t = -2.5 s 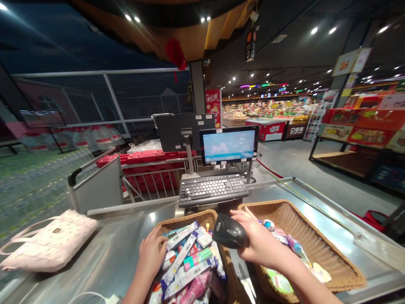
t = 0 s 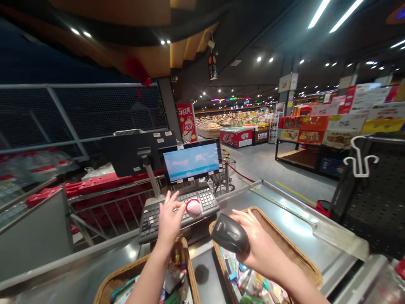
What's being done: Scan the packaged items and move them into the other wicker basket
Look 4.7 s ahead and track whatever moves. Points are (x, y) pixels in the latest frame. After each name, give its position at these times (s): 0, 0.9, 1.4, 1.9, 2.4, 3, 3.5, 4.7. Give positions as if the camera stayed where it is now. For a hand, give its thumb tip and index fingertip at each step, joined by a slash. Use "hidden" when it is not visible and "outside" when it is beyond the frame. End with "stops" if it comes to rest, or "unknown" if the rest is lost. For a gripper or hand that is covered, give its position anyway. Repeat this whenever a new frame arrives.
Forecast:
black handheld barcode scanner: (230, 234) (204, 257) (177, 282) outside (235, 247) (281, 234) (284, 227) (216, 234)
red and white egg-shaped candy: (194, 208) (161, 230) (127, 282) outside outside hidden hidden hidden
small blue candy box: hidden hidden hidden (223, 285) hidden hidden hidden (185, 213)
left hand: (185, 204)/(185, 211) (152, 226)/(153, 235) (118, 277)/(120, 286) outside (190, 265)/(192, 256) (244, 271)/(252, 255) (250, 250)/(255, 244) (179, 218)/(184, 214)
right hand: (243, 252)/(224, 230) (221, 277)/(198, 252) (193, 301)/(174, 284) outside (246, 266)/(231, 244) (292, 252)/(276, 226) (292, 243)/(279, 219) (230, 253)/(211, 233)

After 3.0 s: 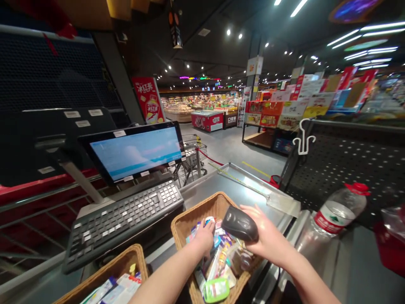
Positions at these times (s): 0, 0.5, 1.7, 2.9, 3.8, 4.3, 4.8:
black handheld barcode scanner: (240, 225) (244, 215) (158, 256) outside outside (224, 245) (250, 225)
small blue candy box: hidden hidden (126, 226) (84, 277) outside hidden hidden
left hand: (208, 260)/(217, 241) (214, 238)/(220, 230) (111, 239)/(119, 232) outside/(61, 297) outside (199, 278)/(205, 257) (233, 261)/(236, 249)
right hand: (249, 241)/(236, 217) (249, 231)/(239, 208) (177, 277)/(151, 256) outside outside (235, 266)/(218, 238) (259, 244)/(246, 219)

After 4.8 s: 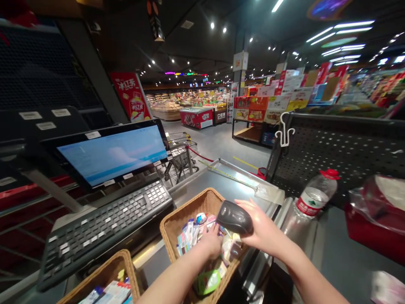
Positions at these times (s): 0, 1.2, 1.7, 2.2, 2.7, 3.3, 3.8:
black handheld barcode scanner: (234, 218) (206, 215) (160, 247) (131, 279) (118, 299) outside outside
flat pink box: hidden (181, 211) (150, 217) (138, 225) (129, 236) (111, 281) outside
left hand: (223, 254)/(226, 241) (157, 229)/(158, 234) (96, 258)/(99, 265) (59, 288)/(67, 290) outside outside outside
right hand: (243, 235)/(230, 213) (214, 231)/(202, 210) (179, 263)/(158, 253) (153, 295)/(127, 277) outside/(117, 297) outside outside

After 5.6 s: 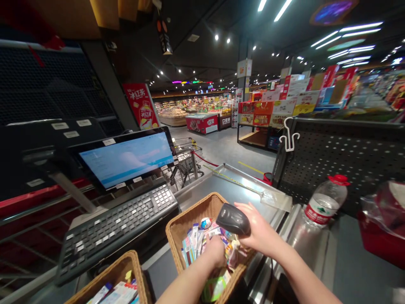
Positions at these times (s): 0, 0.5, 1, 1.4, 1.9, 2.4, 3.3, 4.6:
black handheld barcode scanner: (233, 220) (228, 218) (184, 232) (147, 263) (115, 298) outside outside (236, 214)
small yellow-topped candy pack: hidden (202, 213) (149, 222) (115, 243) (78, 281) outside hidden hidden
left hand: (228, 265)/(229, 246) (204, 223)/(204, 231) (149, 232)/(156, 230) (109, 259)/(125, 251) (70, 300)/(94, 272) outside outside unknown
right hand: (240, 236)/(231, 213) (232, 234)/(224, 213) (198, 250)/(180, 232) (165, 281)/(142, 268) outside/(111, 299) outside outside (241, 229)/(232, 211)

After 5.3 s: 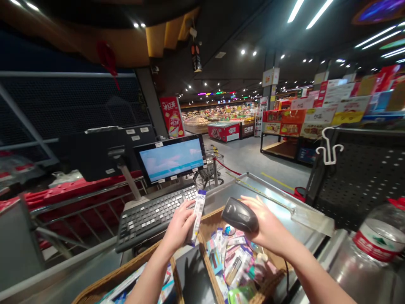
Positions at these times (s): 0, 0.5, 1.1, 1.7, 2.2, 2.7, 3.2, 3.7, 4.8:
black handheld barcode scanner: (240, 215) (200, 232) (185, 247) (166, 268) (150, 297) (199, 262) (248, 229) (256, 223) (238, 229)
white and blue candy stick pack: (197, 215) (160, 226) (141, 239) (123, 273) outside hidden hidden hidden hidden
left hand: (195, 214)/(196, 222) (157, 225)/(160, 234) (138, 238)/(141, 248) (116, 276)/(122, 283) outside (145, 298)/(152, 285) (224, 243)/(223, 238) (226, 236)/(231, 239) (202, 236)/(203, 238)
right hand: (249, 230)/(234, 210) (214, 248)/(195, 229) (200, 262)/(181, 244) (184, 284)/(160, 262) outside/(144, 295) (212, 279)/(195, 255) (256, 244)/(242, 221) (261, 237)/(251, 216) (246, 245)/(233, 220)

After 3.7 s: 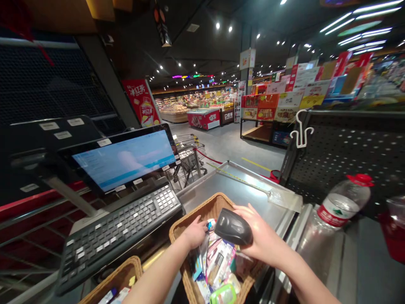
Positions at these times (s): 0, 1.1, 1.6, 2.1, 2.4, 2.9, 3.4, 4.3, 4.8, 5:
black handheld barcode scanner: (234, 228) (212, 245) (237, 240) (242, 228) (234, 224) (208, 235) (157, 256) outside outside outside
white and blue candy stick pack: hidden hidden hidden hidden (210, 229) (174, 223) (125, 243) (73, 297) outside outside
left hand: (206, 237)/(211, 239) (173, 254)/(173, 257) unknown
right hand: (240, 244)/(228, 220) (221, 263)/(205, 234) (250, 261)/(230, 232) (251, 247)/(236, 224) (245, 242)/(229, 219) (224, 254)/(204, 234) (178, 273)/(154, 260) outside outside outside

